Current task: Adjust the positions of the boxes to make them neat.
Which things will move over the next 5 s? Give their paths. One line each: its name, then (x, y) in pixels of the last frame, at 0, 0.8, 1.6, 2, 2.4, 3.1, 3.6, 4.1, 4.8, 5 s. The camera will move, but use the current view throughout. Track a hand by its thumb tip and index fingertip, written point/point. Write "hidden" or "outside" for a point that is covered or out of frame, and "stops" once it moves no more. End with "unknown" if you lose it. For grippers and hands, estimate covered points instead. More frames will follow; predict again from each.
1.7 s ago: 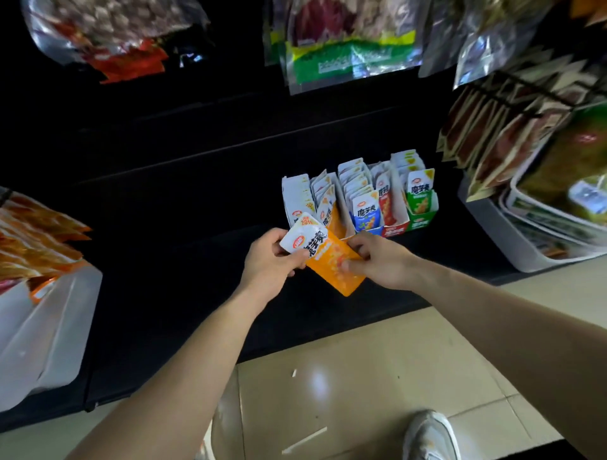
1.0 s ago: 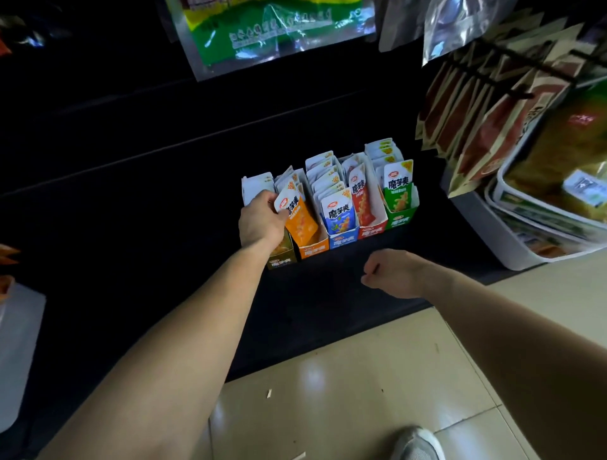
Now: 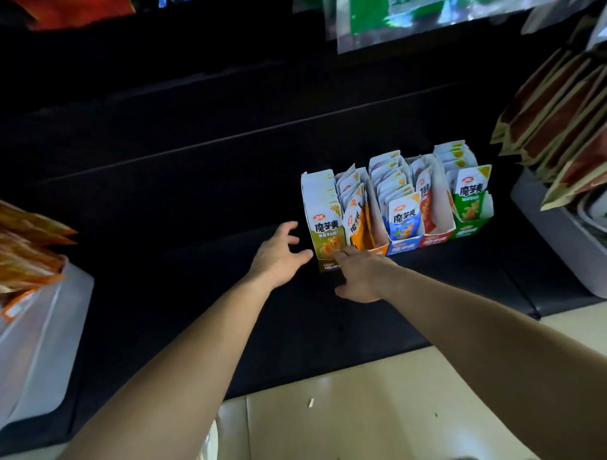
olive-green box of snack packets: (324, 224) (329, 286) (327, 287) (333, 288) (333, 286) (334, 286) (334, 285) (334, 286) (317, 240) (313, 226)
left hand: (311, 250)/(293, 219) (322, 289)/(312, 237) (322, 317)/(300, 262) (320, 321)/(309, 264) (323, 294)/(299, 254) (330, 271)/(313, 234) (328, 261)/(312, 237) (325, 268)/(304, 254) (302, 240)/(299, 230) (296, 225)/(288, 213)
right hand: (336, 291)/(330, 249) (335, 288)/(333, 216) (327, 310)/(310, 264) (328, 281)/(317, 239) (317, 271)/(316, 219) (339, 276)/(328, 226) (336, 273)/(327, 224) (346, 274)/(364, 269) (358, 252)/(359, 229) (369, 256)/(368, 228)

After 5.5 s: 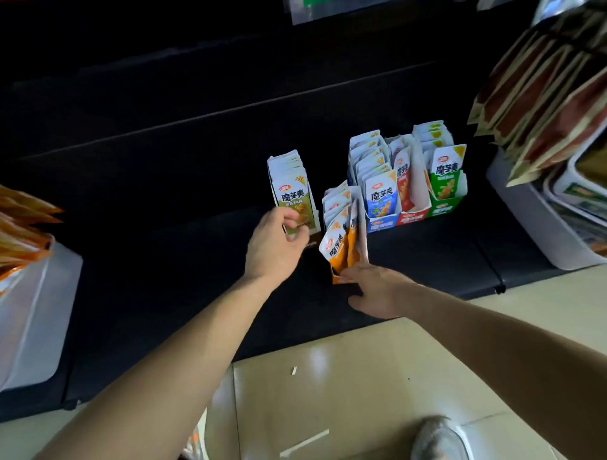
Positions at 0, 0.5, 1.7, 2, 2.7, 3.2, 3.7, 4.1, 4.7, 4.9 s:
orange snack packet: (336, 248) (338, 267) (351, 267) (352, 266) (349, 278) (343, 268) (347, 268) hidden hidden hidden
orange box of snack packets: (344, 234) (349, 257) (347, 258) (347, 258) (345, 259) (342, 258) (344, 256) stops
left hand: (305, 225)/(296, 214) (328, 259)/(321, 254) (329, 233)/(328, 204) (323, 231)/(334, 216) (317, 243)/(329, 230) (321, 254)/(329, 245) (333, 258)/(329, 238) (333, 272)/(329, 247) (333, 290)/(332, 271) (333, 289)/(330, 270)
right hand: (350, 300)/(342, 280) (368, 235)/(356, 212) (351, 257)/(342, 216) (355, 256)/(347, 212) (348, 273)/(344, 247) (346, 265)/(344, 224) (350, 258)/(355, 214) (349, 262)/(355, 229) (358, 244)/(362, 211) (351, 247)/(356, 201)

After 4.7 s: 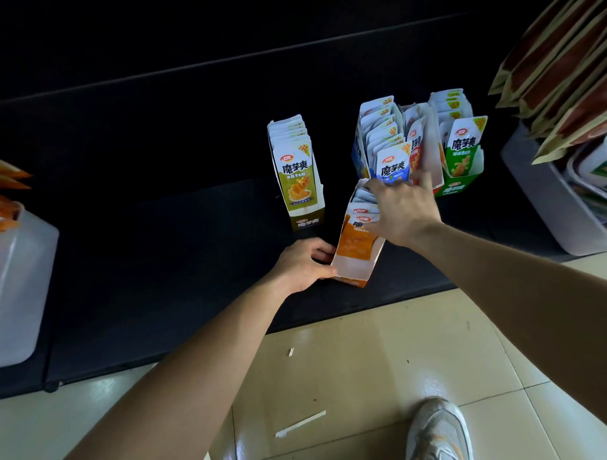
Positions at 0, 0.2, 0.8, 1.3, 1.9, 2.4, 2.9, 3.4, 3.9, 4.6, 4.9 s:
left hand: (336, 271)/(336, 251) (337, 270)/(335, 249) (348, 256)/(337, 233) (348, 237)/(343, 231) (372, 259)/(361, 239) (393, 282)/(367, 252) (382, 270)/(364, 256) (387, 283)/(363, 265) (382, 283)/(364, 234) (375, 273)/(357, 249) (376, 273)/(357, 232)
right hand: (366, 223)/(371, 187) (358, 226)/(366, 176) (365, 211)/(365, 169) (360, 213)/(363, 173) (371, 219)/(368, 175) (372, 218)/(367, 174) (371, 219)/(367, 174) (371, 219)/(367, 175) (370, 212)/(368, 172) (369, 193)/(369, 170) (361, 211)/(367, 173)

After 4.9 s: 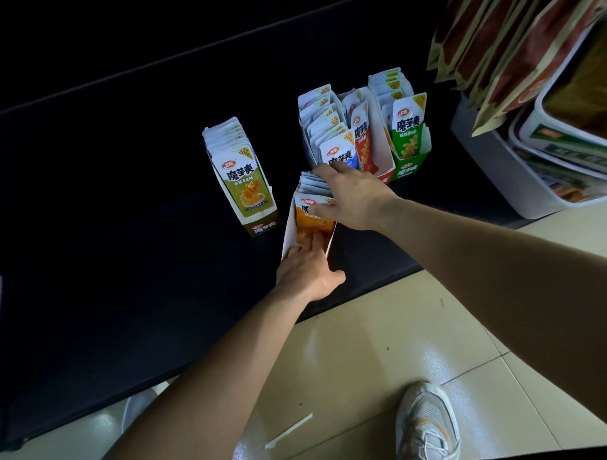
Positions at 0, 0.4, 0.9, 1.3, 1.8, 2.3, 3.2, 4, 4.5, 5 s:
left hand: (339, 269)/(316, 229) (338, 269)/(316, 232) (333, 266)/(313, 255) (338, 273)/(315, 255) (307, 226)/(294, 190) (302, 226)/(300, 212) (303, 228)/(302, 207) (301, 215)/(296, 208) (297, 225)/(279, 196) (299, 223)/(295, 216)
right hand: (311, 209)/(313, 168) (313, 201)/(312, 165) (316, 208)/(313, 166) (308, 213)/(315, 165) (321, 223)/(325, 202) (326, 201)/(322, 193) (318, 216)/(317, 200) (302, 211)/(318, 198) (317, 203)/(322, 195) (320, 232)/(312, 166)

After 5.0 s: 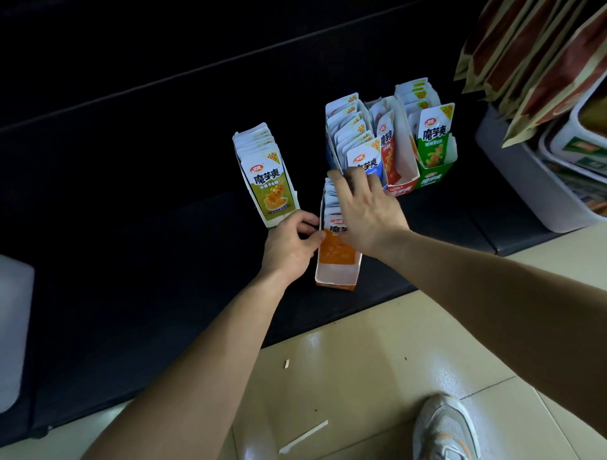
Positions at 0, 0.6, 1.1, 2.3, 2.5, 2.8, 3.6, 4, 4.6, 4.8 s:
orange box of snack packets: (340, 237) (338, 236) (336, 231) (307, 179) (301, 173) (306, 169) stops
blue box of snack packets: (355, 143) (355, 143) (355, 143) (355, 143) (355, 143) (354, 150) (377, 199) (373, 198) stops
left hand: (324, 228)/(319, 221) (319, 229)/(318, 223) (316, 226)/(313, 229) (276, 224)/(271, 208) (279, 226)/(273, 209) (306, 222)/(302, 210) (363, 220)/(348, 185) (363, 224)/(343, 189) (355, 216)/(344, 181) (354, 215)/(336, 185)
right hand: (343, 238)/(338, 172) (343, 227)/(332, 175) (340, 229)/(355, 173) (308, 214)/(314, 159) (301, 209)/(308, 154) (352, 212)/(352, 181) (392, 229)/(379, 165) (374, 228)/(374, 166) (367, 229)/(361, 146) (371, 230)/(370, 172)

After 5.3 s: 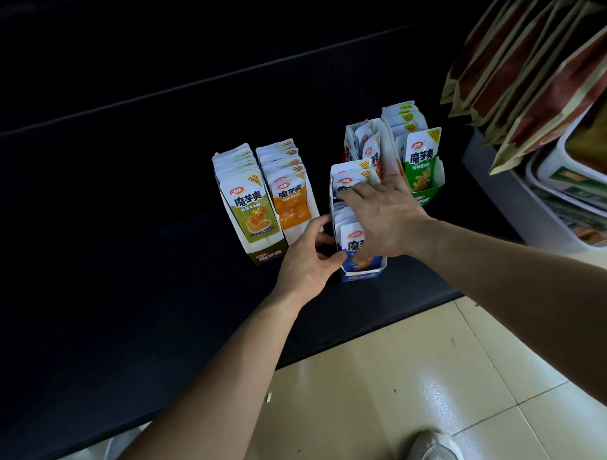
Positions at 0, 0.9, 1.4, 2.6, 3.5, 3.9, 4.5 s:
blue box of snack packets: (358, 223) (359, 225) (359, 223) (360, 223) (357, 223) (358, 223) (338, 199)
left hand: (346, 253)/(333, 217) (347, 263)/(334, 220) (348, 261)/(335, 217) (333, 254)/(333, 227) (343, 251)/(330, 227) (352, 237)/(326, 210) (323, 218)/(310, 209)
right hand: (352, 266)/(343, 197) (361, 249)/(353, 196) (357, 245)/(344, 160) (354, 244)/(342, 175) (363, 242)/(351, 165) (371, 231)/(403, 184) (355, 199)/(366, 197)

